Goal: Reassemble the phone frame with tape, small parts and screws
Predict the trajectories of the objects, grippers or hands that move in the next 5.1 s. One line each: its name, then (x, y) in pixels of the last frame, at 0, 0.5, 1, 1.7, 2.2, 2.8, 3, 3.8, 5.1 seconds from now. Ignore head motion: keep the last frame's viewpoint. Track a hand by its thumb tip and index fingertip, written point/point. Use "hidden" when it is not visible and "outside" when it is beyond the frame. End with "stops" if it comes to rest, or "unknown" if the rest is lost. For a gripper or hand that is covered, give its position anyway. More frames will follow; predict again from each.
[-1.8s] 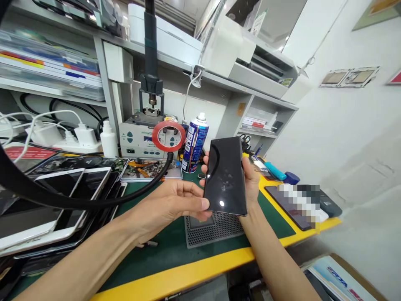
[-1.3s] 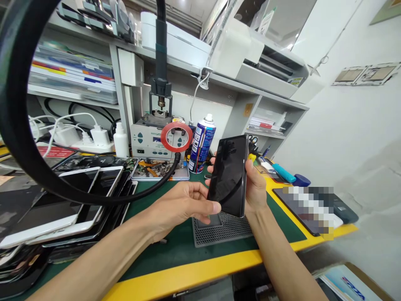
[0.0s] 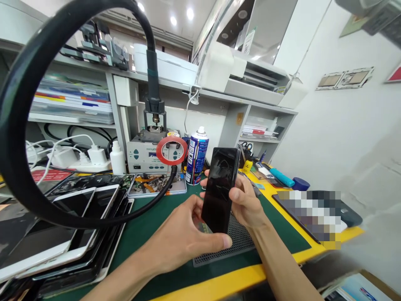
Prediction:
dark phone frame: (222, 191) (220, 186) (221, 186) (222, 185) (229, 190) (232, 192) (232, 193) (231, 193) (226, 197)
left hand: (233, 241)/(213, 219) (218, 220)/(205, 195) (207, 210)/(195, 184) (209, 211)/(196, 181) (218, 223)/(215, 200) (229, 233)/(221, 217) (230, 233)/(221, 220) (227, 236)/(220, 214) (220, 231)/(215, 216)
right hand: (229, 190)/(212, 172) (227, 182)/(220, 169) (238, 179)/(229, 182) (249, 177)/(234, 189) (240, 177)/(239, 153) (239, 177)/(240, 152) (237, 177)/(238, 151) (237, 175)/(236, 153) (230, 174)/(227, 156)

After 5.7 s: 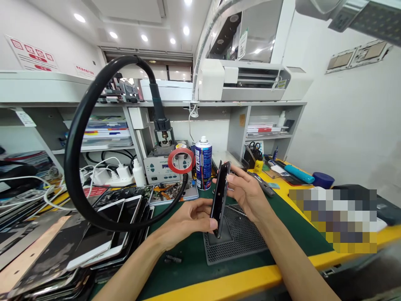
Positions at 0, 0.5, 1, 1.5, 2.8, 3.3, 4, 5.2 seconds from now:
phone display panel with copper-coloured back: (217, 199) (212, 197) (202, 191) (193, 184) (197, 233) stops
dark phone frame: (222, 200) (221, 198) (224, 197) (241, 188) (229, 239) stops
red tape roll: (181, 161) (181, 161) (181, 161) (181, 161) (181, 161) (181, 161) (182, 161) outside
left hand: (219, 223)/(221, 207) (212, 216)/(218, 197) (207, 201)/(216, 196) (197, 195)/(203, 186) (205, 237)/(204, 237) (198, 240)/(187, 260) (178, 178)/(174, 173) (186, 288)/(184, 291)
right hand: (227, 176)/(223, 162) (227, 175)/(222, 162) (233, 171)/(228, 165) (245, 166)/(231, 162) (222, 199)/(221, 198) (238, 201)/(236, 199) (252, 215)/(252, 211) (281, 240)/(264, 238)

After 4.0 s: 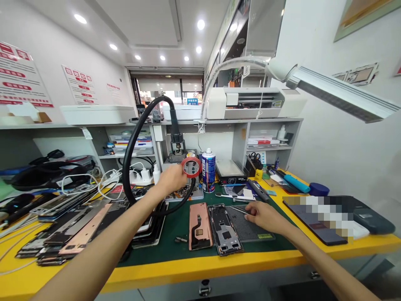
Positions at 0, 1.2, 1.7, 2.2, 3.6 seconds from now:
red tape roll: (191, 167) (212, 264) outside outside outside
left hand: (188, 181)/(185, 177) (192, 237)/(190, 242) outside outside outside
right hand: (246, 215)/(247, 212) (257, 226)/(248, 227) unknown

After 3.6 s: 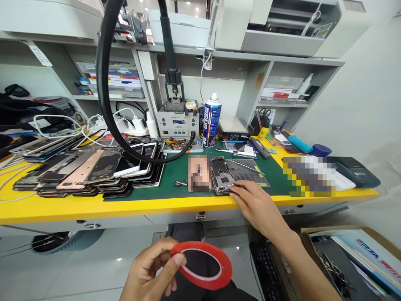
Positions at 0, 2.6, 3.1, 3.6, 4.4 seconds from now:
red tape roll: (201, 264) hidden hidden outside (130, 291)

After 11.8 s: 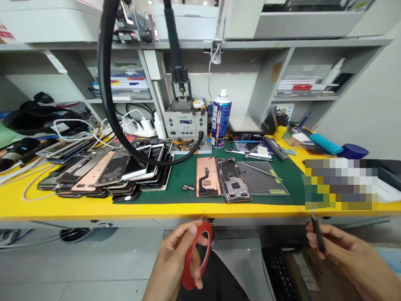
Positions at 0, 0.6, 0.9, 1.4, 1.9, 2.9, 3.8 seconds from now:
red tape roll: (197, 254) (196, 256) (194, 258) (193, 263) (195, 267) (184, 263) (185, 258)
black-handled scissors: (316, 227) (205, 224) (206, 219) (240, 230) (246, 255) (248, 242) (196, 216)
left hand: (198, 222)/(203, 222) (198, 224)/(208, 226) (200, 230)/(206, 225) (196, 236)/(204, 230) (195, 238)/(205, 233) (184, 236)/(193, 229) (186, 230)/(195, 225)
right hand: (310, 233)/(306, 233) (212, 247)/(223, 242) (211, 238)/(224, 236) (240, 254)/(246, 255) (251, 265)/(262, 278) (248, 260)/(262, 260) (200, 231)/(212, 228)

